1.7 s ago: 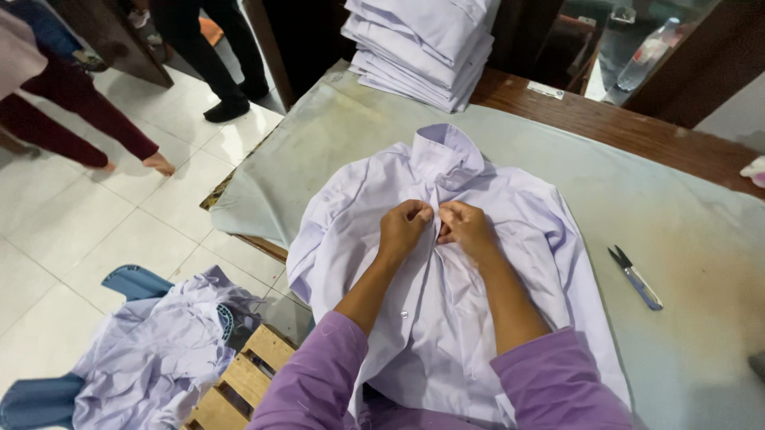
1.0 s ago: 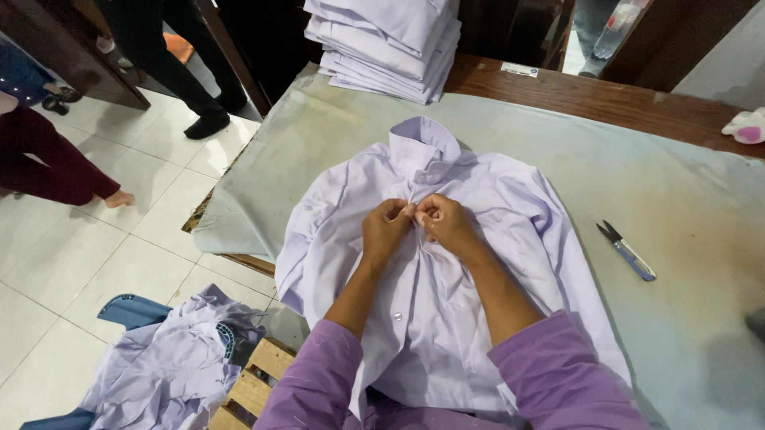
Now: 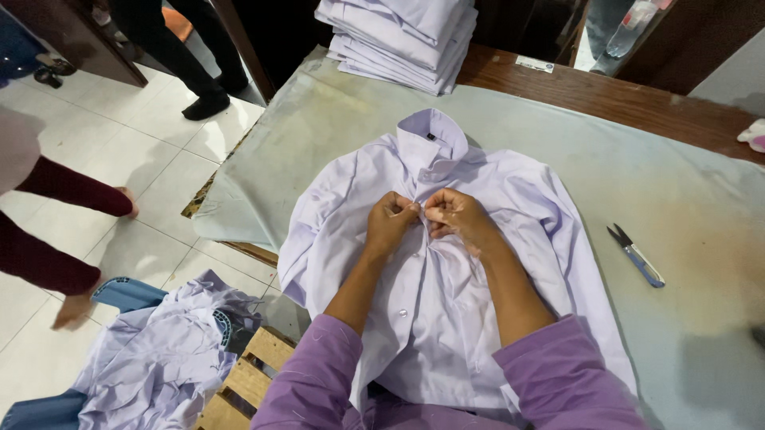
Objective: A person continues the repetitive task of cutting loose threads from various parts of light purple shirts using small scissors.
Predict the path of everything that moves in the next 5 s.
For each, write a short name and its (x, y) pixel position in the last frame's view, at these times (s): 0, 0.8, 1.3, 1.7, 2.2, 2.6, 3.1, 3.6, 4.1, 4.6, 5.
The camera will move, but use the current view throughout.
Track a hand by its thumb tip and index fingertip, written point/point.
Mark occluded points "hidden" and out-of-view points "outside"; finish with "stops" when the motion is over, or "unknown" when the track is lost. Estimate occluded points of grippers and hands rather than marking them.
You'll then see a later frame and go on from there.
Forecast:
small thread scissors: (636, 256) (630, 241) (626, 232) (456, 245) (449, 243) (449, 240) (447, 240) (449, 238) (633, 215) (615, 231) (615, 231)
left hand: (418, 207)/(413, 207) (423, 203)/(419, 209) (426, 217)/(425, 209) (422, 214)/(424, 206) (432, 218)/(434, 213) (436, 219)/(437, 214) (430, 217)/(432, 213) (432, 217)/(433, 213) (426, 217)/(424, 221) (421, 210)/(424, 208) (419, 217)/(419, 208)
right hand: (424, 213)/(426, 208) (619, 205)/(607, 187) (620, 232)/(628, 220) (449, 221)/(433, 234) (442, 222)/(428, 236) (443, 221)/(432, 234) (442, 221)/(428, 234) (444, 221)/(434, 233) (617, 213)/(672, 197) (440, 226)/(439, 213) (446, 206)/(448, 202)

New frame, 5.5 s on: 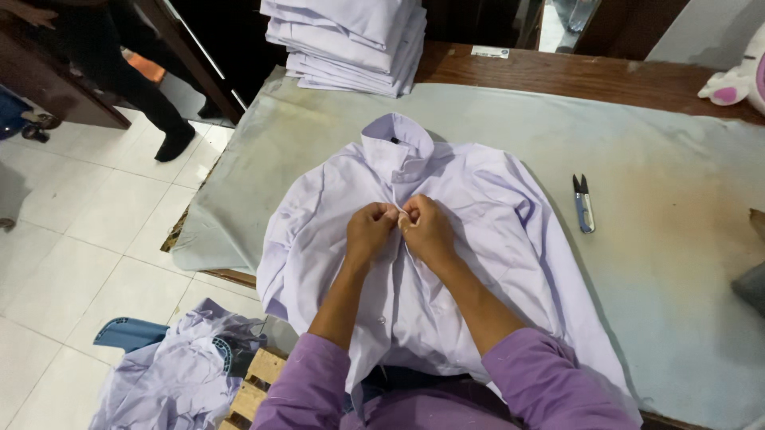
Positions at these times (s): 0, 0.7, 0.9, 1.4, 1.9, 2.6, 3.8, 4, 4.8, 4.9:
light purple long-sleeved shirt: (406, 263) (408, 265) (408, 265) (410, 266) (411, 266) (410, 266) (412, 268) (413, 268) (411, 254) (426, 242)
left hand: (398, 214)/(397, 213) (391, 213)/(393, 213) (392, 214)/(395, 215) (394, 215)/(394, 214) (391, 215)/(391, 210) (393, 220)/(388, 216) (398, 221)/(385, 218) (397, 218)/(388, 210) (262, 242)/(254, 236) (212, 269)/(202, 263)
right hand: (400, 217)/(404, 213) (400, 217)/(401, 213) (404, 217)/(404, 212) (404, 216)/(403, 212) (403, 221)/(404, 216) (399, 223)/(401, 219) (402, 216)/(404, 221) (403, 217)/(405, 215) (512, 165)/(518, 159) (577, 144)/(581, 154)

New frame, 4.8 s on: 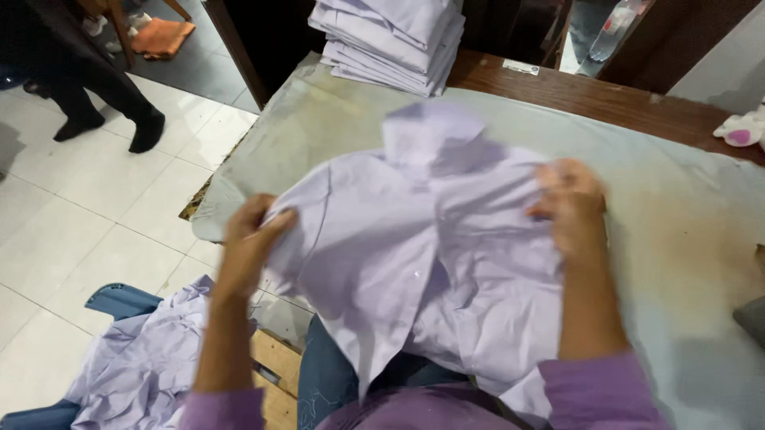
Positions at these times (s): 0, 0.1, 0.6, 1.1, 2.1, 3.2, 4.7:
light purple long-sleeved shirt: (433, 248) (460, 234) (483, 216) (466, 208) (442, 242) (451, 236) (445, 245)
left hand: (296, 217)/(287, 210) (258, 233)/(248, 226) (315, 228)/(299, 210) (300, 214)/(289, 200) (415, 234)/(419, 221) (450, 215)/(447, 217) (436, 225)/(434, 234)
right hand: (543, 173)/(548, 169) (619, 156)/(623, 166) (573, 202)/(568, 185) (594, 287)/(631, 271) (454, 218)/(456, 219) (456, 212)/(459, 215) (597, 218)/(614, 226)

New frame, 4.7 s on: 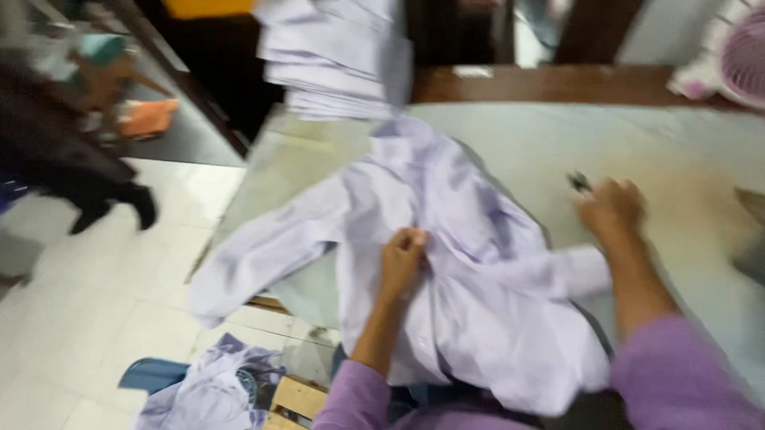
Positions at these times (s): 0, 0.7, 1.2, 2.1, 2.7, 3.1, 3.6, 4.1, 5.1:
small thread scissors: (582, 186) (497, 199) (458, 229) (456, 259) (454, 258) (453, 253) (459, 221) (464, 225) (445, 228)
left hand: (423, 236)/(423, 245) (431, 236)/(433, 233) (434, 239)/(436, 237) (440, 239)/(441, 235) (437, 241)/(436, 236) (441, 243)/(440, 237) (429, 238)/(434, 223) (439, 242)/(436, 232) (426, 233)/(419, 232)
right hand: (579, 196)/(600, 199) (491, 212)/(492, 206) (441, 235)/(442, 235) (452, 237)/(437, 255) (450, 242)/(439, 260) (450, 239)/(439, 257) (448, 223)/(450, 232) (447, 233)/(452, 233) (435, 239)/(442, 234)

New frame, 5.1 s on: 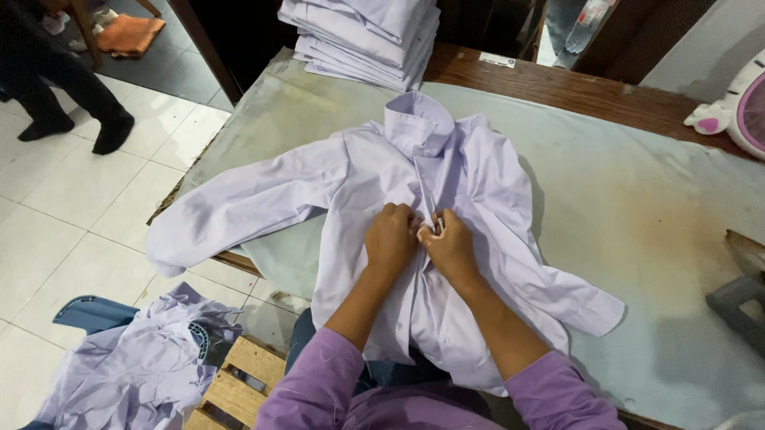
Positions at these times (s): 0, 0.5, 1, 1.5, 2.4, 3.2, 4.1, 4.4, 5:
light purple long-sleeved shirt: (427, 245) (421, 247) (421, 246) (422, 246) (421, 246) (423, 248) (426, 191) (409, 173) (409, 178)
small thread scissors: (436, 220) (428, 223) (440, 219) (447, 216) (447, 217) (450, 225) (545, 165) (585, 140) (532, 217)
left hand: (416, 221)/(409, 219) (415, 231)/(413, 230) (415, 228)/(414, 223) (417, 223)/(417, 220) (420, 224)/(414, 224) (422, 231)/(414, 222) (142, 62)/(135, 48) (298, 174)/(284, 144) (352, 250)/(333, 248)
right hand: (424, 229)/(432, 225) (425, 232)/(431, 226) (426, 224)/(424, 222) (423, 225)/(425, 224) (422, 228)/(427, 224) (424, 224)/(424, 226) (672, 31)/(678, 1) (568, 132)/(561, 159) (517, 220)/(524, 206)

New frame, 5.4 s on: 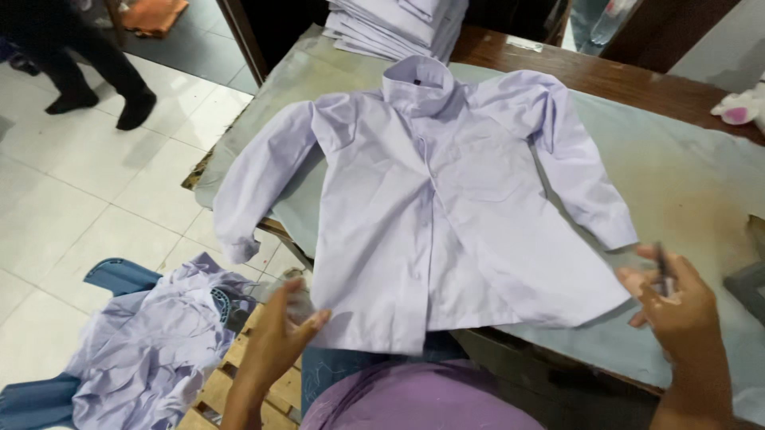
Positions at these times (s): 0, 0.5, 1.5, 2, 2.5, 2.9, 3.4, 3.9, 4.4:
light purple long-sleeved shirt: (430, 209) (429, 201) (445, 202) (448, 201) (445, 201) (444, 202) (444, 200) (443, 201) (437, 202)
small thread scissors: (663, 274) (467, 187) (483, 211) (483, 251) (487, 251) (483, 248) (481, 245) (480, 245) (454, 225)
left hand: (336, 319)/(303, 283) (408, 232)/(419, 219) (451, 233)/(442, 236) (451, 226)/(450, 233) (451, 230)/(451, 233) (454, 232)/(452, 236) (454, 232)/(450, 236) (454, 233)/(451, 235) (414, 224)/(419, 213)
right hand: (626, 279)/(639, 256) (453, 195)/(451, 198) (469, 216)/(463, 216) (472, 227)/(458, 244) (478, 229)/(469, 248) (475, 226)/(466, 245) (475, 228)/(471, 246) (472, 228)/(467, 247) (454, 239)/(460, 226)

